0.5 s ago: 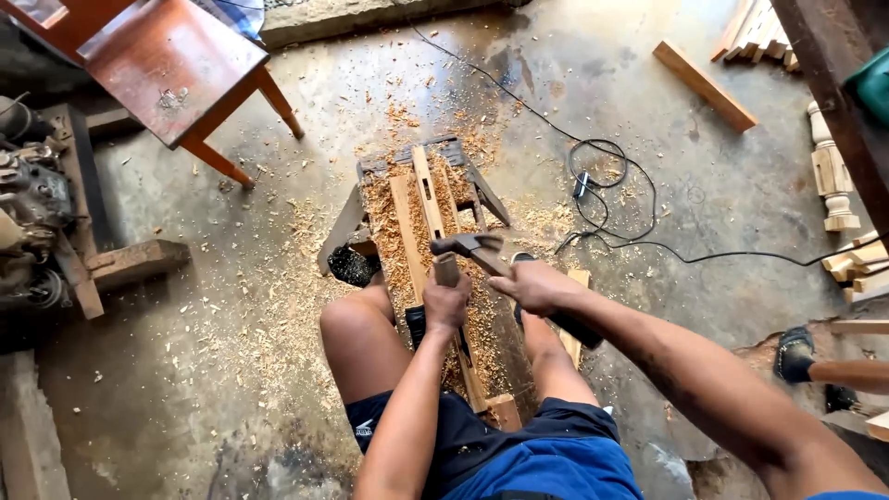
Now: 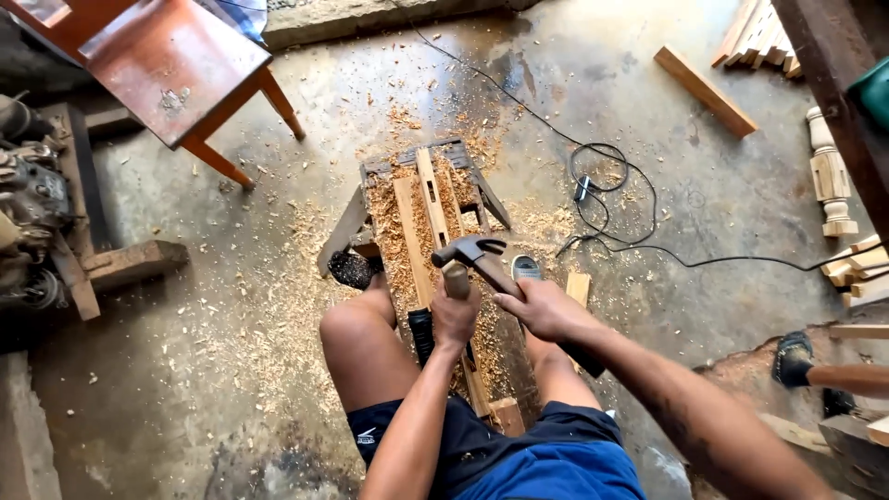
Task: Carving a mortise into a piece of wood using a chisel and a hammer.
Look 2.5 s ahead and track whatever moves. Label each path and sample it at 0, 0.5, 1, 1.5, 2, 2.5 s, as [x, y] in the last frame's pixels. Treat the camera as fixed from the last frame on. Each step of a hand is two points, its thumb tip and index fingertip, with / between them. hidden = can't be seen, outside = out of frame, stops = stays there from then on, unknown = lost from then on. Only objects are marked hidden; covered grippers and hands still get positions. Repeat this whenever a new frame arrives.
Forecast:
claw hammer: [503, 283] [591, 356] [582, 374] [668, 377] [649, 345] [586, 362]
wooden-handled chisel: [456, 285] [458, 356] [467, 322] [466, 320] [461, 319] [470, 335]
left hand: [473, 286]/[466, 285] [489, 340]/[474, 338] [493, 313]/[480, 312] [491, 310]/[477, 310] [486, 309]/[475, 308] [500, 334]/[483, 317]
right hand: [496, 298]/[519, 302] [586, 376]/[590, 401] [574, 388]/[576, 406] [650, 421]/[634, 401] [633, 400]/[619, 395] [587, 404]/[601, 341]

